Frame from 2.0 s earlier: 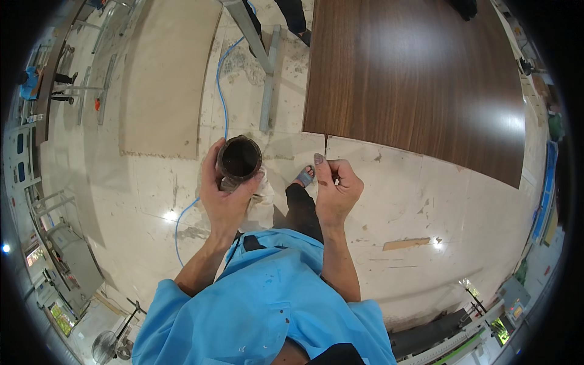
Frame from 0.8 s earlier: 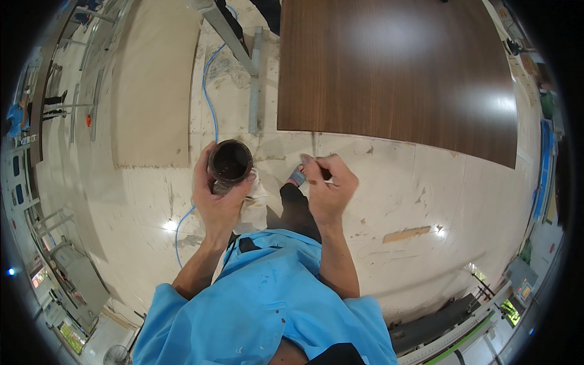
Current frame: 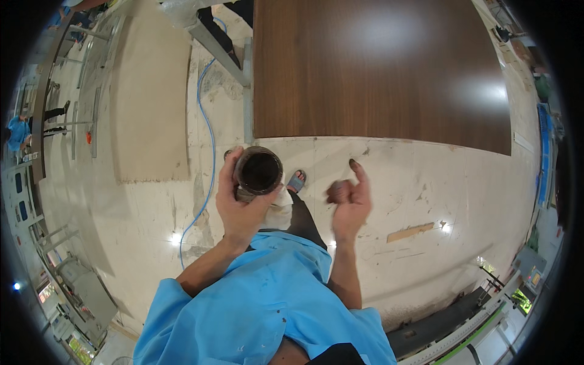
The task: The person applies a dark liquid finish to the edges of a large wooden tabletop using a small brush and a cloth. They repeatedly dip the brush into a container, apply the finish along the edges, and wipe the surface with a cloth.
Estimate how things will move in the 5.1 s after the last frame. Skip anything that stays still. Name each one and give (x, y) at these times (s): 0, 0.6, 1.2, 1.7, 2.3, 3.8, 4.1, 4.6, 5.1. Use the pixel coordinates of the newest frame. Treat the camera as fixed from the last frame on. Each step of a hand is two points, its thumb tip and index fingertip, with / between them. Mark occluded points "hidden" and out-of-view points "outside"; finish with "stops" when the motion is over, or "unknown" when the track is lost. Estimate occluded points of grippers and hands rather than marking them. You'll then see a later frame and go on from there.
jar of dark stain: (257, 172) (306, 188) (199, 208) (202, 172) (166, 121) (179, 99) (177, 101) stops
small thin brush: (352, 165) (408, 174) hidden hidden (234, 152) (301, 155) (307, 157) (288, 157) (290, 155)
stained white cloth: (277, 210) (373, 168) (285, 132) (250, 126) (181, 175) (196, 153) (193, 154) (191, 156) (189, 157)
left hand: (276, 186)/(236, 149) (322, 210)/(294, 164) (233, 220)/(177, 184) (231, 190)/(187, 151) (186, 139)/(155, 94) (190, 119)/(174, 83) (191, 120)/(175, 85) (187, 123)/(172, 91) (188, 124)/(172, 91)
right hand: (338, 181)/(346, 165) (385, 175)/(391, 165) (302, 152)/(304, 135) (255, 156)/(255, 141) (206, 163)/(208, 145) (300, 167)/(304, 165) (300, 168)/(304, 166) (287, 169)/(290, 170) (281, 167)/(286, 168)

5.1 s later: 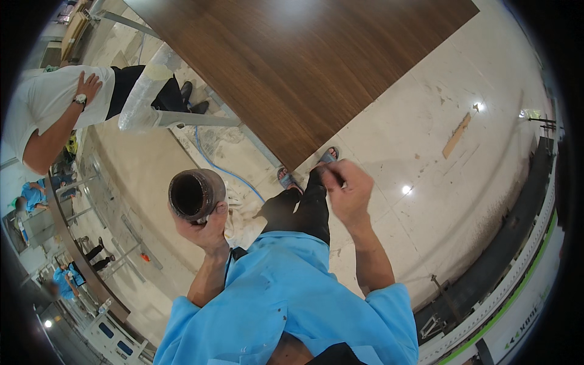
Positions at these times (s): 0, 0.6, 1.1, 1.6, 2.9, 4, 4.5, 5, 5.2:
jar of dark stain: (196, 194) (202, 191) (265, 181) (360, 138) (417, 117) (417, 133) (386, 154) (377, 156) (377, 157)
small thin brush: (319, 160) (356, 129) (430, 117) (468, 41) (472, 111) (462, 130) (419, 71) (411, 70) (396, 88)
stained white cloth: (243, 224) (244, 225) (280, 235) (396, 192) (442, 173) (438, 177) (424, 194) stops
left hand: (221, 201)/(186, 186) (224, 202)/(189, 182) (292, 202)/(248, 158) (392, 147)/(335, 116) (434, 123)/(397, 104) (427, 141)/(398, 121) (406, 153)/(364, 144) (399, 154)/(354, 149) (398, 154)/(354, 148)
right hand: (320, 174)/(325, 173) (360, 140)/(360, 139) (427, 124)/(421, 121) (467, 48)/(462, 48) (484, 107)/(488, 103) (471, 127)/(473, 125) (426, 82)/(423, 80) (416, 81)/(415, 79) (406, 96)/(404, 92)

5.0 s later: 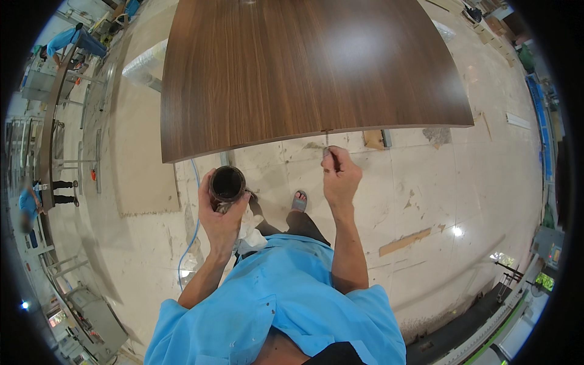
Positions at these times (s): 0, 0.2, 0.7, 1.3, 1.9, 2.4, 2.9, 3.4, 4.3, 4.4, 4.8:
jar of dark stain: (226, 185) (225, 186) (219, 186) (204, 189) (212, 185) (218, 184) (224, 183) (211, 184) (191, 189) (191, 189) (232, 183)
small thin brush: (327, 142) (298, 151) (294, 152) (248, 160) (340, 144) (337, 144) (331, 147) (296, 153) (254, 159) (241, 161) hidden
stained white cloth: (249, 239) (248, 237) (242, 236) (232, 230) (240, 229) (245, 229) (250, 229) (240, 225) (222, 224) (223, 223) (255, 217)
left hand: (246, 195)/(214, 171) (245, 195)/(214, 170) (238, 195)/(206, 172) (222, 194)/(191, 176) (231, 192)/(202, 171) unknown
right hand: (325, 154)/(326, 152) (303, 161)/(304, 157) (289, 162)/(291, 160) (251, 169)/(254, 167) (334, 153)/(334, 152) (341, 154)/(343, 154) (332, 155)/(335, 156) (295, 162)/(299, 163) (242, 170)/(247, 169) (242, 171)/(246, 167) (252, 209)/(249, 184)

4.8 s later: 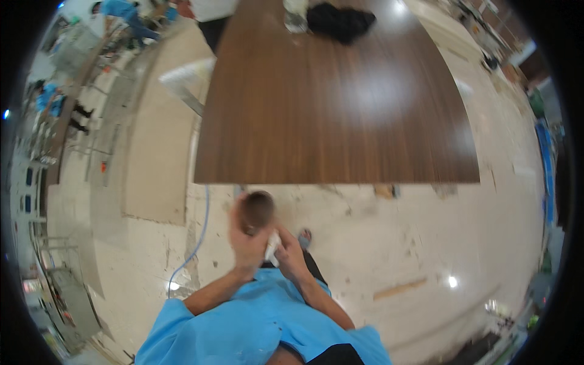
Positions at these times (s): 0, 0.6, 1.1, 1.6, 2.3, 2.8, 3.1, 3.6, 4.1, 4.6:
jar of dark stain: (256, 212) (263, 216) (230, 214) (228, 220) (148, 216) (183, 181) (214, 191) (242, 190) (238, 191) (229, 193)
small thin brush: hidden hidden hidden hidden (189, 193) (252, 202) (353, 214) (357, 196) (358, 196) (333, 194)
stained white cloth: (272, 247) (390, 165) (302, 168) (374, 183) (173, 204) (214, 214) (233, 231) (261, 228) (258, 228) (247, 231)
left hand: (270, 218)/(242, 192) (280, 232)/(252, 200) (252, 228)/(215, 196) (250, 233)/(213, 203) (164, 219)/(142, 209) (200, 191)/(175, 168) (229, 208)/(206, 164) (257, 213)/(233, 161) (251, 212)/(229, 162) (241, 215)/(221, 165)
right hand: (270, 239)/(270, 216) (370, 176)/(380, 152) (272, 196)/(271, 179) (363, 198)/(370, 184) (188, 219)/(176, 196) (231, 224)/(236, 194) (340, 219)/(342, 214) (354, 204)/(356, 199) (347, 206)/(349, 201) (326, 205)/(328, 202)

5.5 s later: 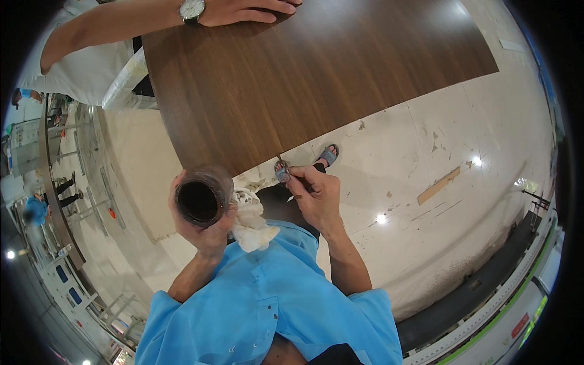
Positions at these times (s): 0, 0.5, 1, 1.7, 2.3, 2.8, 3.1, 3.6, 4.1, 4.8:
jar of dark stain: (203, 195) (181, 201) (154, 208) (174, 203) (254, 171) (316, 144) (337, 130) (352, 123) (348, 127) (389, 139)
small thin brush: (283, 163) (278, 172) (262, 179) (305, 156) (384, 117) (430, 101) (430, 104) (403, 114) (414, 110) hidden
stained white cloth: (250, 223) (231, 224) (205, 227) (225, 227) (297, 212) (353, 187) (371, 174) (385, 167) (383, 171) (415, 137)
left hand: (233, 206)/(179, 175) (208, 207)/(159, 184) (174, 211)/(138, 199) (196, 207)/(158, 186) (282, 188)/(227, 139) (336, 168)/(298, 104) (355, 158)/(318, 91) (370, 153)/(333, 85) (366, 156)/(330, 89) (402, 171)/(377, 100)
right hand: (297, 172)/(297, 167) (286, 180)/(282, 178) (257, 194)/(256, 190) (308, 165)/(311, 162) (389, 130)/(391, 128) (425, 112)/(427, 111) (426, 113)/(430, 115) (410, 122)/(413, 122) (405, 126)/(404, 124) (432, 124)/(434, 113)

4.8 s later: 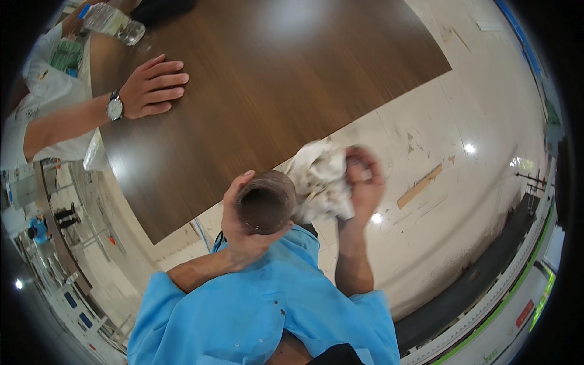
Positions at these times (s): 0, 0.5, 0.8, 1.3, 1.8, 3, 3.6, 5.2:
jar of dark stain: (266, 203) (267, 239) (219, 265) (196, 283) (234, 250) (287, 153) (330, 162) (333, 175)
small thin brush: hidden hidden hidden hidden hidden hidden (364, 175) (362, 135)
stained white cloth: (321, 181) (327, 124) (250, 147) (213, 199) (370, 97) (310, 183) hidden (329, 218)
left hand: (292, 224)/(245, 174) (284, 264)/(244, 217) (246, 285)/(197, 247) (222, 295)/(173, 266) (263, 266)/(206, 232) (316, 170)/(262, 126) (337, 177)/(313, 134) (344, 199)/(319, 146)
right hand: (342, 164)/(347, 149) (328, 107)/(323, 93) (239, 156)/(246, 125) (173, 213)/(160, 199) (379, 83)/(381, 56) (368, 136)/(366, 97) (383, 185)/(384, 181) (373, 144)/(372, 140)

